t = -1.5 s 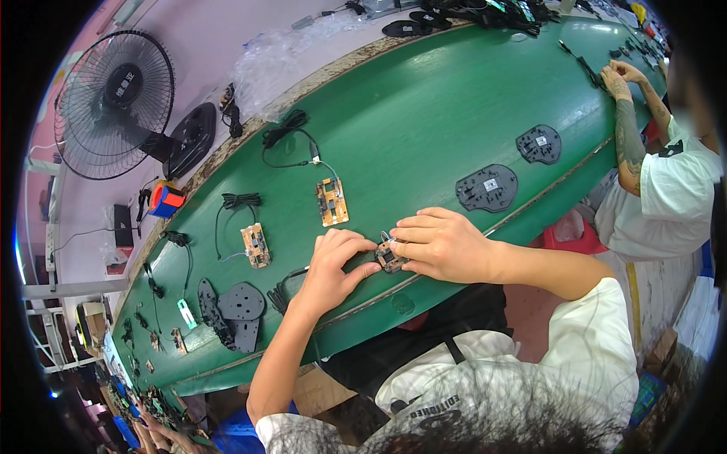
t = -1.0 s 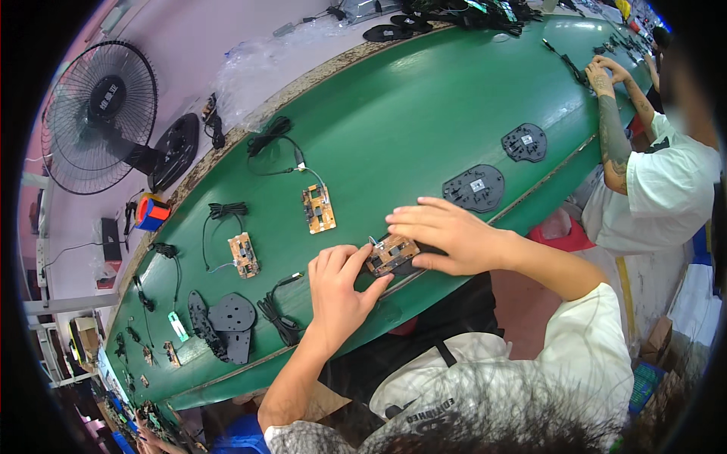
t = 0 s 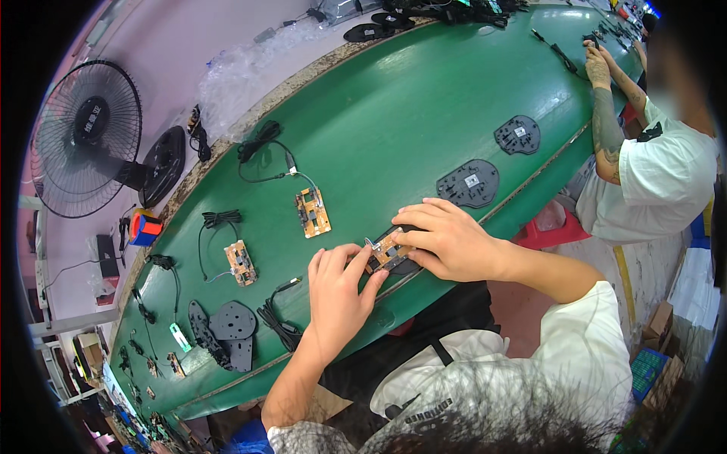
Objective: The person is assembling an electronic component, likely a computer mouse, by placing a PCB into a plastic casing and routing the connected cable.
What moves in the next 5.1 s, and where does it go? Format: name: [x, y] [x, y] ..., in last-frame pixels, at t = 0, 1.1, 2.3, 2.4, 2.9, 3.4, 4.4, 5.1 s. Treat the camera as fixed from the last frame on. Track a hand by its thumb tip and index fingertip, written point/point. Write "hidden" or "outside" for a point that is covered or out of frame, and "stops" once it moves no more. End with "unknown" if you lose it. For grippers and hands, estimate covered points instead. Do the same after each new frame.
left hand: [381, 275]/[369, 252] [385, 274]/[370, 252] [387, 266]/[371, 246] [387, 266]/[372, 246] [388, 266]/[374, 247] [386, 268]/[369, 240] [379, 257]/[363, 233] [243, 327]/[219, 307]
right hand: [412, 256]/[397, 240] [414, 254]/[400, 242] [405, 236]/[401, 224] [407, 238]/[400, 225] [414, 249]/[399, 234] [425, 251]/[400, 221] [409, 232]/[394, 218] [413, 221]/[406, 207]

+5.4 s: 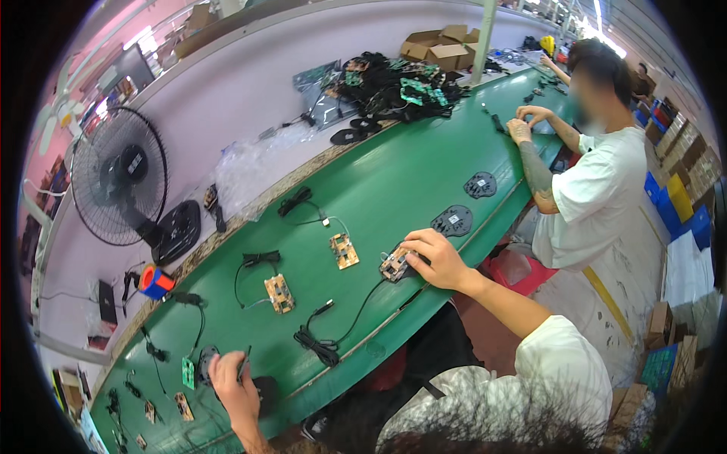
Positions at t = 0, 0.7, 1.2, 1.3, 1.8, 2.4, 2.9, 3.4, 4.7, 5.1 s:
black mouse base plate: [408, 269] [409, 266] hidden hidden hidden hidden [435, 246] stops
black mouse base plate: [243, 365] [299, 348] [301, 351] [303, 349] [301, 348] [303, 348] [289, 353] [310, 335] [314, 334] [315, 334]
black mouse base plate: [266, 394] hidden hidden hidden hidden hidden hidden hidden [257, 385] [270, 372]
small clear sensor lens: hidden hidden hidden hidden hidden [302, 125] hidden hidden [319, 327] [321, 326]
left hand: [247, 365]/[238, 353] [305, 344]/[296, 323] [315, 365]/[296, 335] [317, 364]/[298, 336] [318, 366]/[299, 338] [321, 367]/[300, 335] [307, 381]/[285, 336] [312, 351]/[290, 318] [276, 390]/[244, 365] [270, 373]/[258, 352]
right hand: [408, 258]/[405, 246] [405, 245]/[403, 234] [297, 152]/[298, 148] [297, 145]/[299, 141] [307, 140]/[309, 136] [307, 127]/[303, 120] [319, 348]/[314, 344] [326, 324]/[316, 322] [335, 322]/[336, 317] [331, 320]/[336, 317]

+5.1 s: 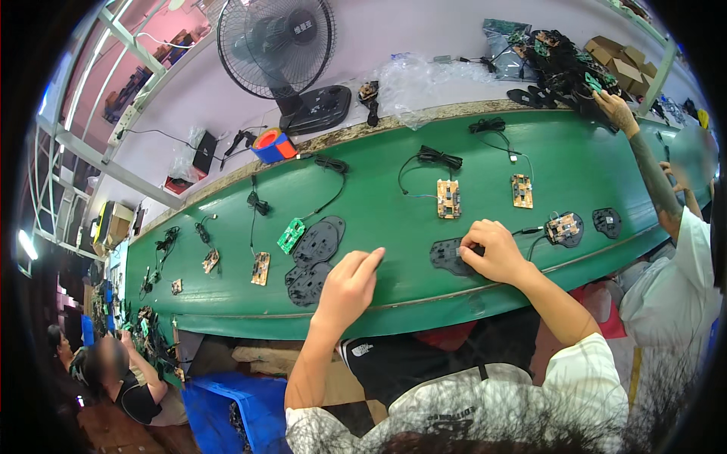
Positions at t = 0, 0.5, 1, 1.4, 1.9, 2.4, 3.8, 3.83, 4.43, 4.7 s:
black mouse base plate: [454, 255] [476, 245] stops
black mouse base plate: [375, 274] [403, 263] [407, 269] [407, 278] [422, 280] [409, 274] [418, 266] stops
orange circuit board with cable: [521, 191] [521, 191] [521, 191] [521, 191] [521, 191] [521, 191] [535, 189] [532, 188] [476, 65] [399, 53]
small clear sensor lens: [460, 251] [475, 244] stops
left hand: [377, 277]/[379, 250] [403, 291]/[404, 250] [397, 296]/[404, 274] [402, 304]/[402, 276] [414, 304]/[413, 280] [413, 294]/[407, 258] [400, 285]/[397, 254] [399, 285]/[397, 255] [405, 282]/[402, 253] [389, 248]/[373, 234]
right hand: [461, 250]/[467, 250] [484, 176]/[486, 177] [481, 98]/[482, 91] [470, 92]/[471, 91] [482, 88]/[490, 91] [412, 275]/[414, 269] [525, 191]/[542, 182] [525, 191]/[541, 184] [471, 54]/[479, 52] [397, 41]/[409, 36]

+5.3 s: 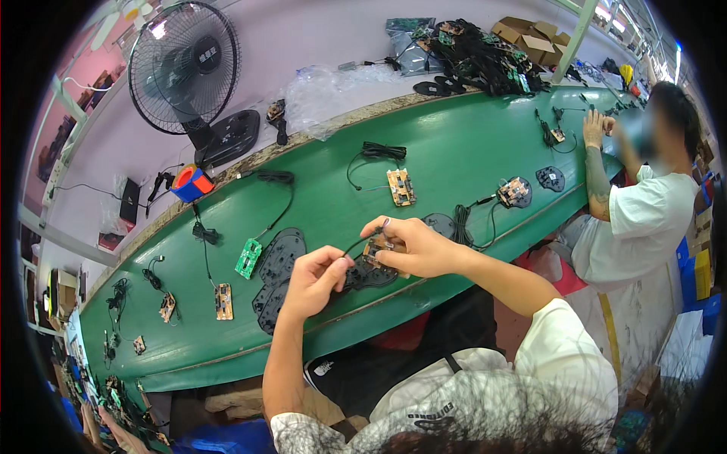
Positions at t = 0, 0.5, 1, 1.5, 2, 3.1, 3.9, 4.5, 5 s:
black mouse base plate: [370, 274] [370, 274] [370, 274] [370, 274] [370, 274] [370, 274] [370, 274] [381, 264] [391, 255]
orange circuit board with cable: [385, 252] [404, 299] [401, 304] [411, 251] [384, 261] [377, 263] [374, 253] [355, 269] [374, 234]
left hand: [344, 260]/[349, 266] [340, 271]/[345, 264] [346, 274]/[343, 230] [357, 290]/[364, 301] [338, 272]/[346, 273] [348, 280]/[346, 284] [348, 280]/[339, 288] [352, 282]/[353, 277] [360, 283]/[363, 273]
right hand: [377, 258]/[364, 236] [402, 326]/[400, 290] [419, 319]/[405, 304] [434, 255]/[374, 256] [399, 283]/[372, 262] [381, 276]/[361, 255] [377, 255]/[358, 251] [360, 263]/[343, 267] [375, 233]/[375, 242]

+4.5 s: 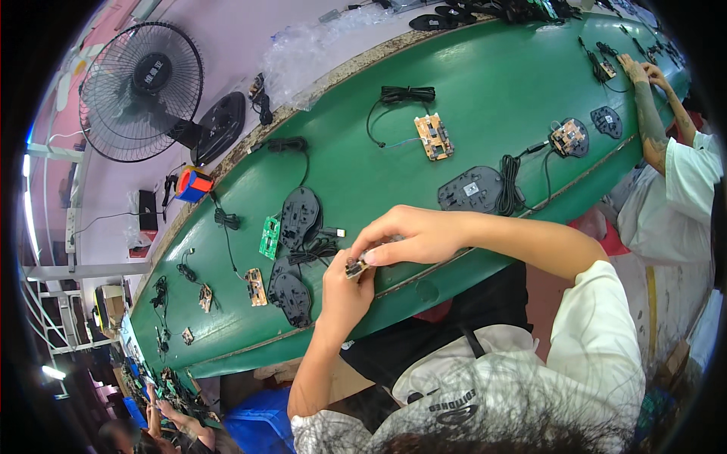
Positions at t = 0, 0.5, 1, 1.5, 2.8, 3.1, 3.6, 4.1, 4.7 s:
black mouse base plate: [401, 246] [408, 238] [412, 234] [414, 232] [416, 227] [416, 227] [416, 226] [412, 236] [406, 241]
orange circuit board with cable: [363, 262] [389, 215] [366, 207] [368, 206] [387, 204] [387, 203] [377, 203] [410, 225] [399, 238]
left hand: [373, 263]/[373, 257] [381, 265]/[382, 254] [381, 261]/[385, 254] [380, 261]/[385, 251] [383, 256]/[388, 249] [381, 258]/[386, 249] [380, 260]/[387, 250] [379, 253]/[383, 245] [376, 257]/[380, 251]
right hand: [366, 258]/[352, 257] [391, 209]/[395, 215] [369, 205]/[388, 211] [371, 202]/[384, 208] [392, 199]/[388, 203] [392, 199]/[388, 202] [382, 201]/[384, 203] [417, 235]/[397, 216] [419, 247]/[399, 231]

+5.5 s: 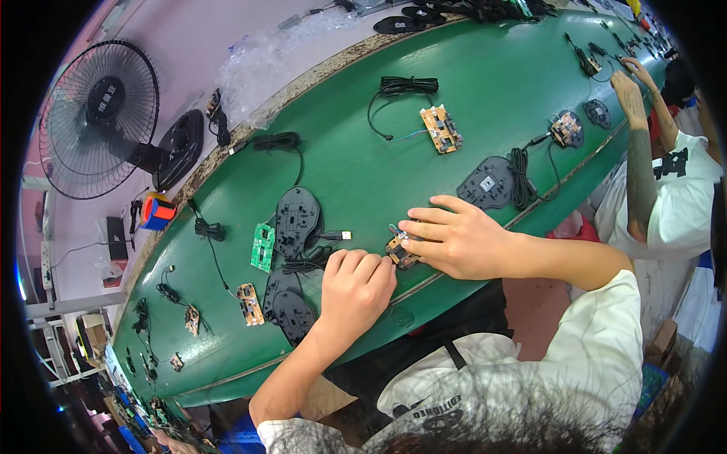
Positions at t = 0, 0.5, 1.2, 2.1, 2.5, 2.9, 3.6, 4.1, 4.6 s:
black mouse base plate: [413, 258] [412, 259] [428, 254] [425, 265] [423, 263] [425, 260] stops
left hand: [387, 269]/[387, 263] [390, 276]/[390, 266] [406, 271]/[390, 263] [397, 276]/[383, 263] [399, 273]/[387, 261] [404, 266]/[388, 243] [409, 274]/[397, 235] [407, 273]/[396, 239] [403, 267]/[397, 239]
right hand: [421, 257]/[408, 243] [421, 257]/[412, 243] [438, 253]/[419, 228] [436, 263]/[420, 239] [437, 257]/[420, 237] [435, 250]/[424, 235] [441, 255]/[430, 233] [440, 251]/[430, 231] [425, 254]/[426, 233]

